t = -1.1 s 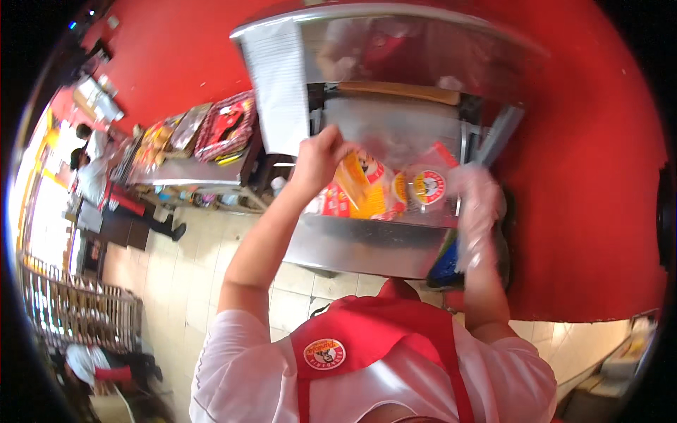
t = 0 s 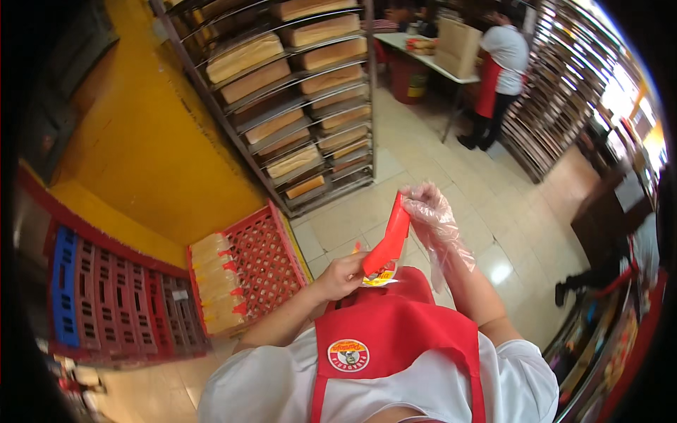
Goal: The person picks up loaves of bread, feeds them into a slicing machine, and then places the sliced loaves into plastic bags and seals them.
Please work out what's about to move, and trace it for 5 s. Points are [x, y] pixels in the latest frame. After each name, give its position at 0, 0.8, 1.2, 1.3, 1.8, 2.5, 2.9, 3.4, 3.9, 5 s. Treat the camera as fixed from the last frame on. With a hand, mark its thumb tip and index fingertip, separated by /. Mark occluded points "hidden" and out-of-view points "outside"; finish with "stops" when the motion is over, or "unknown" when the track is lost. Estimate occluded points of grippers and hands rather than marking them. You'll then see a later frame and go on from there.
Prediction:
clear plastic bread bag with red and yellow print: [387, 245] [303, 117] [303, 107] [295, 103] [289, 95] [275, 73] [312, 82] [319, 122] [313, 160] [308, 150]
left hand: [368, 279]/[375, 267] [289, 118]/[282, 105] [282, 98]/[282, 103] [278, 91]/[280, 98] [275, 96]/[274, 92] [256, 66]/[257, 66] [297, 83]/[301, 75] [289, 115]/[297, 122] [256, 151]/[253, 151] [252, 146]/[251, 146]
right hand: [408, 206]/[418, 196] [311, 113]/[308, 96] [296, 93]/[298, 95] [296, 87]/[298, 92] [292, 80]/[291, 83] [318, 59]/[313, 71] [319, 82]/[324, 82] [328, 109]/[330, 116] [311, 131]/[311, 134] [311, 124]/[310, 132]

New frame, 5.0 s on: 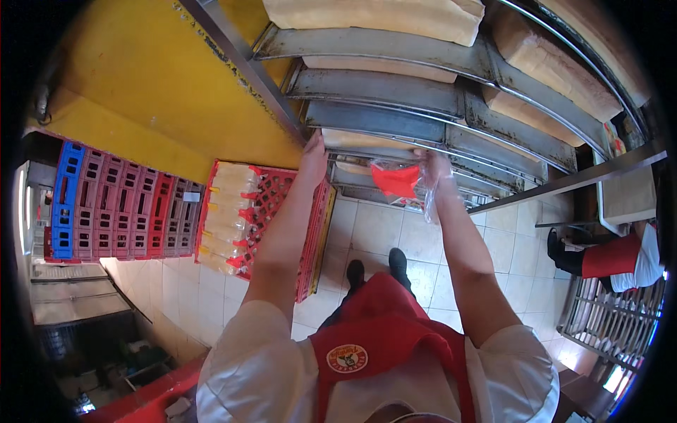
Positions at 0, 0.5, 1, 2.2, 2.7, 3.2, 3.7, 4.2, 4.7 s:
clear plastic bread bag with red and yellow print: [397, 182] [376, 261] [399, 136] [401, 194] [202, 337] outside outside outside outside
golden rectangular loaf of bread: [381, 68] [381, 68] hidden [362, 143] [180, 344] hidden hidden hidden hidden
left hand: [320, 139]/[322, 130] [362, 253]/[365, 240] [318, 61]/[301, 51] [263, 161]/[275, 158] outside unknown
right hand: [426, 148]/[417, 155] [364, 241]/[372, 245] [439, 76]/[440, 76] [425, 172]/[436, 147] [194, 348]/[167, 333] outside outside outside outside

